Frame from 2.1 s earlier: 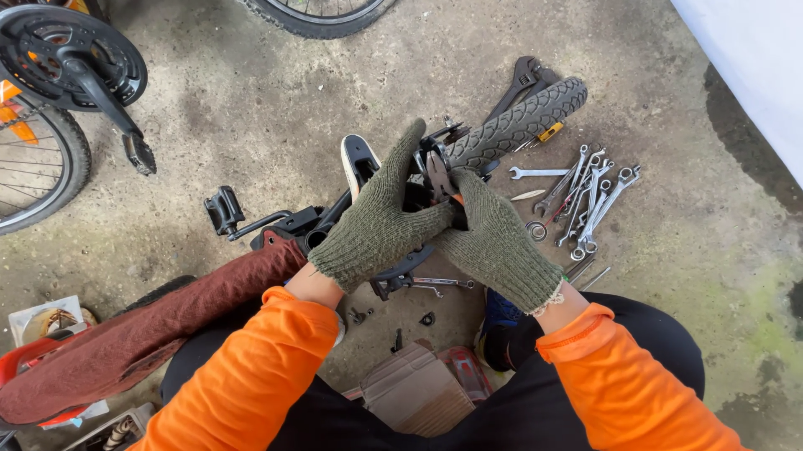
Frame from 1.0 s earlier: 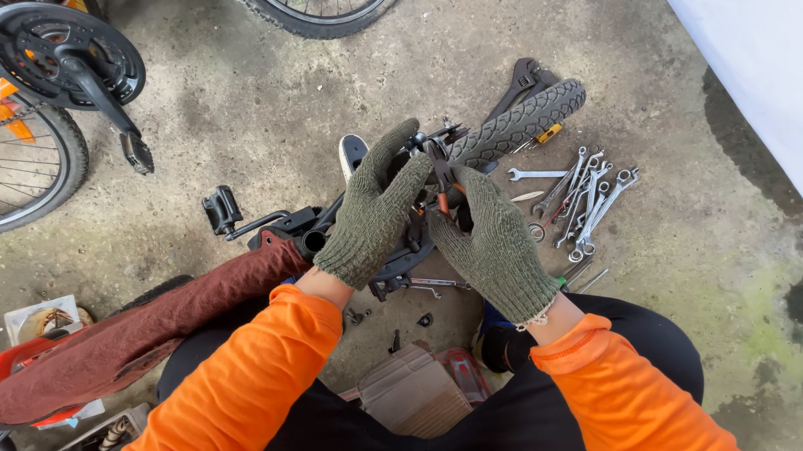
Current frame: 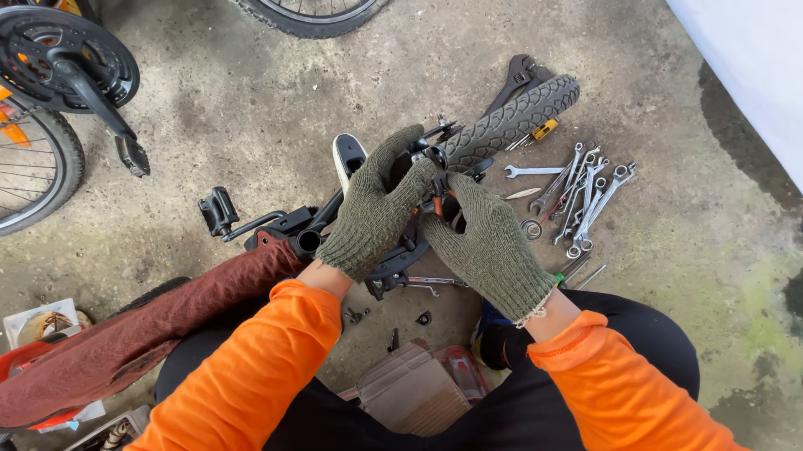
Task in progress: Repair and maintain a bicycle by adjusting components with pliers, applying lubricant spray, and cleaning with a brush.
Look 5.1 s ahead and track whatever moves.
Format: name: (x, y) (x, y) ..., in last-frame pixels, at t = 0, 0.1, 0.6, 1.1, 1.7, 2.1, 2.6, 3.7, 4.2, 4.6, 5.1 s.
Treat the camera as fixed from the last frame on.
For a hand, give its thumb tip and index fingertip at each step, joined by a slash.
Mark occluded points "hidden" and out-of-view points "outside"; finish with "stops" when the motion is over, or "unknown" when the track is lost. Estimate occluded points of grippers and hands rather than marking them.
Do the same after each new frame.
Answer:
orange-handled pliers: (440, 192) (441, 192) (444, 180) (428, 201) (433, 212) (449, 203) (441, 200) stops
black and silver saddle clamp: (428, 155) (428, 156) (427, 148) (416, 170) (421, 181) (431, 172) (420, 162) (405, 138) (432, 154) (435, 153) (434, 164)
left hand: (438, 164)/(428, 128) (438, 164)/(426, 128) (444, 190)/(417, 118) (434, 216)/(417, 154) (430, 229)/(420, 160) (448, 225)/(436, 130) (437, 189)/(420, 125) (388, 149)/(402, 115) (423, 163)/(427, 125) (419, 177)/(430, 134) (416, 166)/(436, 138)
right hand: (427, 221)/(435, 190) (428, 222)/(437, 192) (431, 225)/(446, 183) (422, 259)/(425, 203) (453, 255)/(432, 207) (432, 240)/(439, 185) (413, 241)/(446, 170) (433, 231)/(446, 225) (428, 229)/(436, 199) (428, 225)/(434, 205) (429, 231)/(431, 206)

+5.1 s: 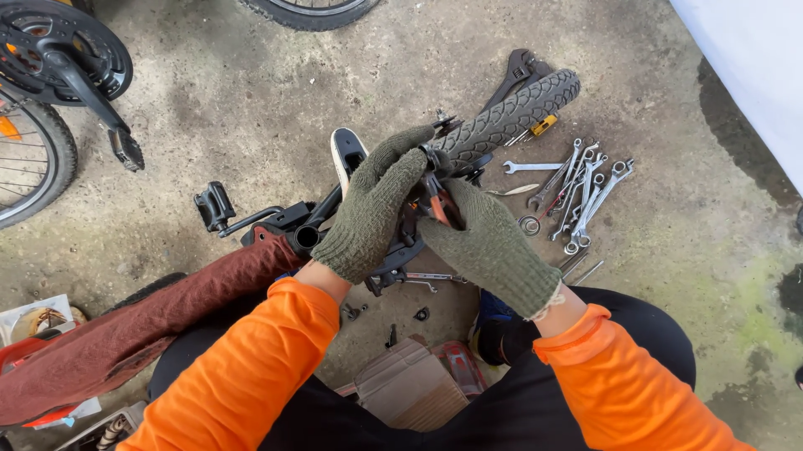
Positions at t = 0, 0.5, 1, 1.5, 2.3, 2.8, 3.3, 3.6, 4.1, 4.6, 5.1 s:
orange-handled pliers: (437, 197) (444, 190) (448, 184) (446, 185) (445, 190) (448, 191) (453, 196) (457, 202) (452, 198) (445, 191) (455, 180)
black and silver saddle clamp: (433, 160) (433, 162) (436, 151) (433, 154) (426, 146) (437, 153) (449, 162) (455, 168) (441, 157) stops
left hand: (415, 162)/(434, 133) (442, 182)/(428, 134) (434, 181)/(435, 118) (431, 177)/(439, 123) (422, 166)/(425, 114) (414, 162)/(441, 124) (419, 163)/(450, 134) (421, 163)/(459, 141) (437, 159)/(443, 120) (441, 155)/(441, 133) (446, 172)/(444, 123)
right hand: (427, 229)/(430, 203) (422, 218)/(445, 179) (442, 219)/(432, 206) (436, 220)/(432, 195) (434, 225)/(438, 206) (443, 231)/(441, 221) (443, 238)/(439, 213) (450, 247)/(435, 218) (419, 220)/(437, 176) (431, 216)/(446, 166) (436, 211)/(461, 162)

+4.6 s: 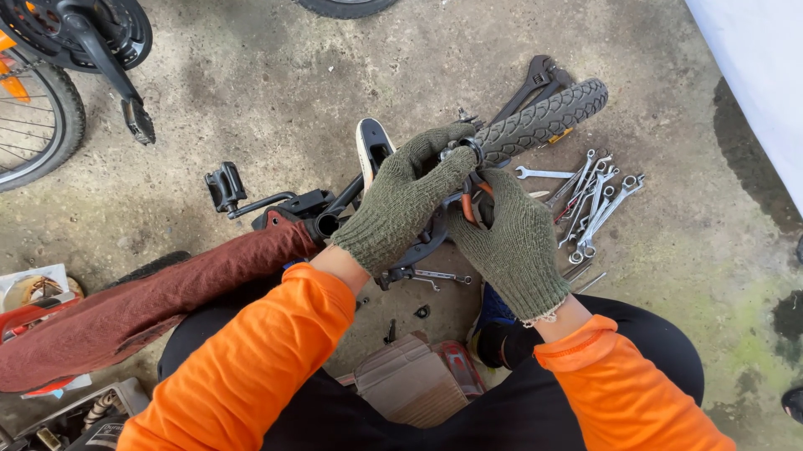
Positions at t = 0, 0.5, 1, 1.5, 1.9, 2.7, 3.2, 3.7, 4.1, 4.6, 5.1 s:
orange-handled pliers: (472, 192) (482, 181) (470, 183) (465, 181) (463, 189) (478, 191) (473, 194) (472, 188) (469, 191) (454, 195) (453, 177)
black and silver saddle clamp: (464, 152) (471, 153) (453, 160) (453, 155) (458, 156) (491, 166) (485, 171) (464, 171) (471, 167) (446, 170) (439, 144)
left hand: (477, 155)/(474, 133) (480, 173)/(480, 123) (477, 200)/(472, 194) (464, 196)/(472, 185) (432, 152)/(490, 155) (468, 163)/(507, 181) (467, 169)/(506, 185) (443, 167)/(477, 173) (454, 158)/(486, 177) (431, 163)/(470, 169) (414, 139)/(431, 134)
right hand: (455, 216)/(474, 167) (460, 211)/(490, 164) (449, 223)/(482, 174) (454, 218)/(460, 185) (463, 221)/(462, 177) (483, 185)/(486, 177) (470, 192)/(478, 185) (484, 188)/(485, 153) (487, 186)/(479, 159) (479, 188)/(469, 169) (468, 202)/(465, 143)

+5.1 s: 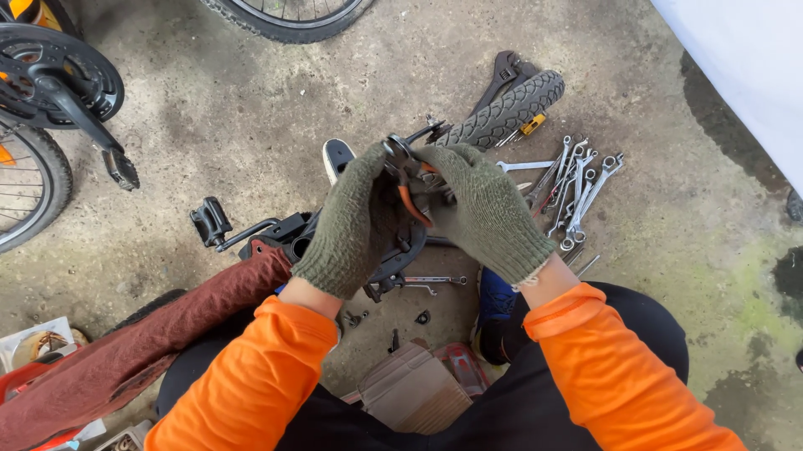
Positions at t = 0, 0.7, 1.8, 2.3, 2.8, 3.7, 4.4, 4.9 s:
orange-handled pliers: (417, 183) (426, 177) (414, 184) (417, 184) (419, 188) (424, 198) (420, 201) (425, 188)
black and silver saddle clamp: (398, 153) (409, 147) (370, 125) (379, 134) (384, 144) (393, 161) (392, 165) (401, 157)
left hand: (371, 152)/(391, 144) (407, 168)/(415, 143) (356, 135)/(346, 101) (385, 145)/(375, 107) (393, 144)/(391, 123) (404, 153)/(399, 153) (411, 161)/(403, 160) (427, 180)/(384, 128)
right hand: (436, 204)/(422, 149) (420, 213)/(426, 148) (412, 215)/(421, 160) (395, 213)/(416, 179) (399, 203)/(428, 178) (429, 217)/(438, 189) (419, 233)/(437, 200) (421, 202)/(444, 191)

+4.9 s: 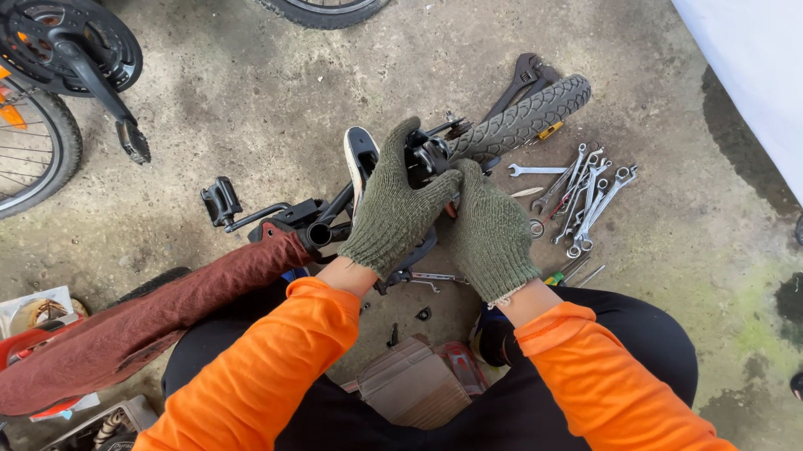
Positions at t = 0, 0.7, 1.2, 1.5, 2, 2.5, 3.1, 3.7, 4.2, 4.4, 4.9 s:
orange-handled pliers: (444, 182) (438, 183) (440, 190) (440, 180) (447, 184) (452, 185) (465, 184) (464, 190) (459, 184) (450, 189) (461, 192)
black and silver saddle clamp: (425, 148) (422, 141) (426, 141) (424, 141) (428, 149) (425, 165) (438, 169) (443, 174) (429, 168) (422, 163) (441, 168)
left hand: (451, 174)/(409, 117) (449, 159)/(423, 114) (444, 158)/(422, 104) (450, 182)/(422, 104) (446, 204)/(424, 117) (459, 205)/(450, 151) (468, 205)/(461, 161) (483, 222)/(457, 166) (465, 196)/(467, 174) (399, 170)/(428, 183) (436, 177)/(463, 185)
right hand: (440, 196)/(462, 186) (447, 190)/(440, 169) (445, 195)/(437, 177) (445, 185)/(450, 145) (464, 178)/(453, 157) (476, 198)/(463, 168) (471, 176)/(480, 144) (451, 186)/(471, 164) (453, 174)/(460, 150) (466, 190)/(461, 137) (467, 174)/(468, 163)

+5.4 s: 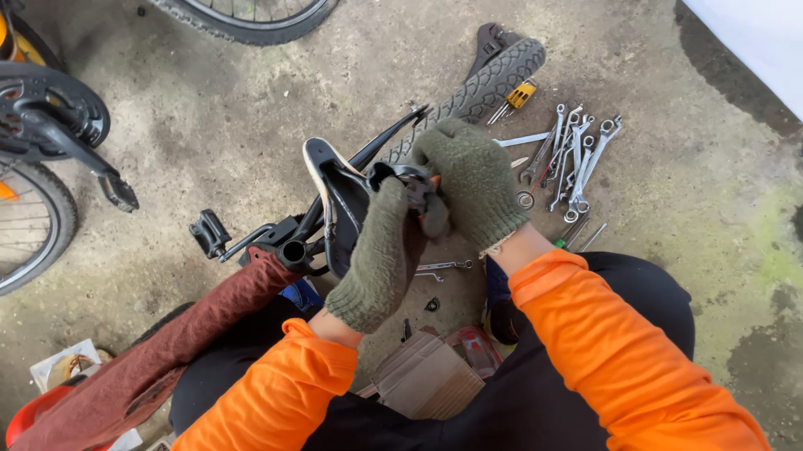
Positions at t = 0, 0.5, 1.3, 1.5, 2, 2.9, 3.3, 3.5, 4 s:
orange-handled pliers: (423, 190) (431, 189) (434, 165) (436, 175) (432, 177) (427, 176) (419, 182) (421, 176) (418, 171)
black and silver saddle clamp: (393, 179) (400, 195) (407, 149) (411, 158) (411, 166) (404, 156) (392, 161) stops
left hand: (396, 185)/(435, 188) (454, 215)/(428, 169) (456, 193)/(444, 163) (428, 203)/(440, 161) (422, 213)/(433, 172) (415, 200)/(426, 164) (415, 199)/(426, 164) (419, 199)/(431, 165) (425, 199)/(434, 167)
right hand: (408, 194)/(416, 152) (438, 153)/(433, 139) (412, 164)/(422, 139) (424, 155)/(429, 150) (422, 163)/(421, 155) (398, 171)/(418, 163) (421, 178)/(414, 167) (403, 182)/(424, 166) (417, 149)/(411, 148)

